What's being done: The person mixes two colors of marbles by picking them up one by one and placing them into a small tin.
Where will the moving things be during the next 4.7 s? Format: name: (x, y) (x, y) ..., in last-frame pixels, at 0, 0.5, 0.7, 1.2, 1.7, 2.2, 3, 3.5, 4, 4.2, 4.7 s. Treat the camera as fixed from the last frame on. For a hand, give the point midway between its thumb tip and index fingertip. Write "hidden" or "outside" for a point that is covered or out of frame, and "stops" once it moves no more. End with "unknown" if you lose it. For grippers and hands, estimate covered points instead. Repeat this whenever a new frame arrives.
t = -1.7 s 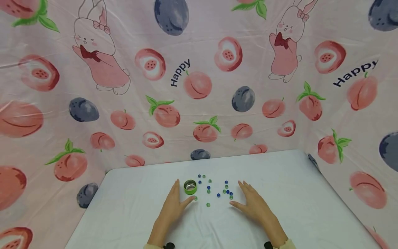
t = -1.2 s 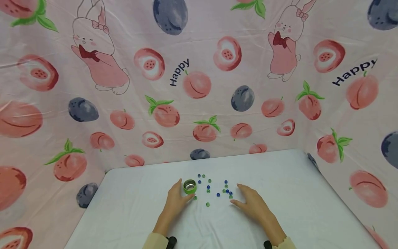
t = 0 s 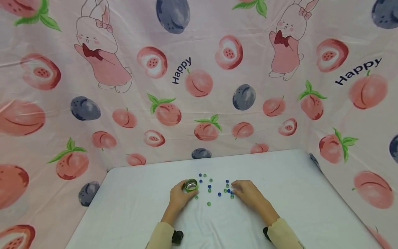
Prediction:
blue marble: (232, 193) (232, 193) (231, 192) (232, 191) (231, 186) (221, 183) (200, 182) (196, 183) (194, 186) stops
right hand: (225, 188) (225, 192) (224, 192) (224, 192) (222, 188) (212, 185) (191, 183) (187, 185) (189, 184) (193, 182) (208, 178)

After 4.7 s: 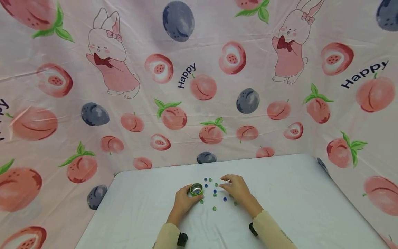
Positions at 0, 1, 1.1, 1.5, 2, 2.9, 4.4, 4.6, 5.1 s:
blue marble: (233, 186) (233, 186) (233, 186) (233, 185) (232, 184) (217, 184) (201, 187) (200, 188) hidden
right hand: (213, 182) (226, 185) (226, 186) (226, 187) (225, 185) (210, 184) (193, 188) (194, 188) (201, 186)

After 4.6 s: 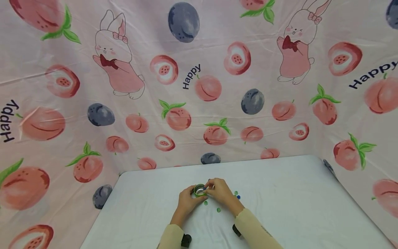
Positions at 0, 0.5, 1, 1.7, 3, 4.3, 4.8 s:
green marble: (236, 192) (236, 192) (236, 192) (236, 192) (236, 192) (223, 186) (215, 186)
right hand: (198, 189) (205, 187) (218, 187) (228, 189) (228, 192) (215, 187) (207, 187)

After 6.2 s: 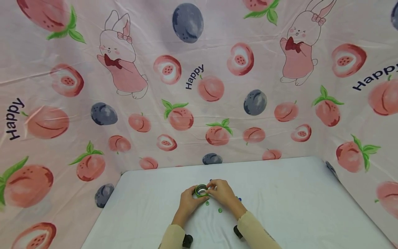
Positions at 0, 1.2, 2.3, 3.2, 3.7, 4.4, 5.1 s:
green marble: hidden hidden (241, 203) (241, 202) (235, 195) (222, 187) (212, 185)
right hand: (200, 189) (220, 189) (232, 201) (233, 202) (227, 195) (214, 190) (204, 187)

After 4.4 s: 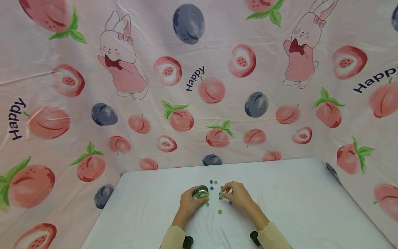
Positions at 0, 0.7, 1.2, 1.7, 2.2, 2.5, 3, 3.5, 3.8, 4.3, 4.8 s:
green marble: (223, 191) (212, 189) (209, 188) (207, 190) hidden hidden hidden hidden hidden hidden hidden
right hand: (214, 193) (205, 190) (201, 188) (200, 190) (205, 187) (213, 187) (228, 191) (233, 199) stops

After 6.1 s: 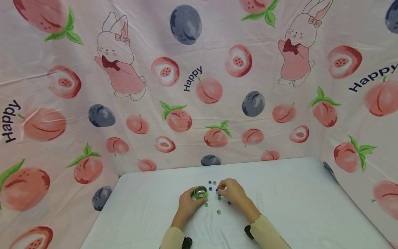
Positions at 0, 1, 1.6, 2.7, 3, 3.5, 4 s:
blue marble: (217, 190) (206, 189) (201, 194) stops
right hand: (210, 191) (199, 191) (200, 191) (221, 194) (226, 197) (228, 200) (225, 196)

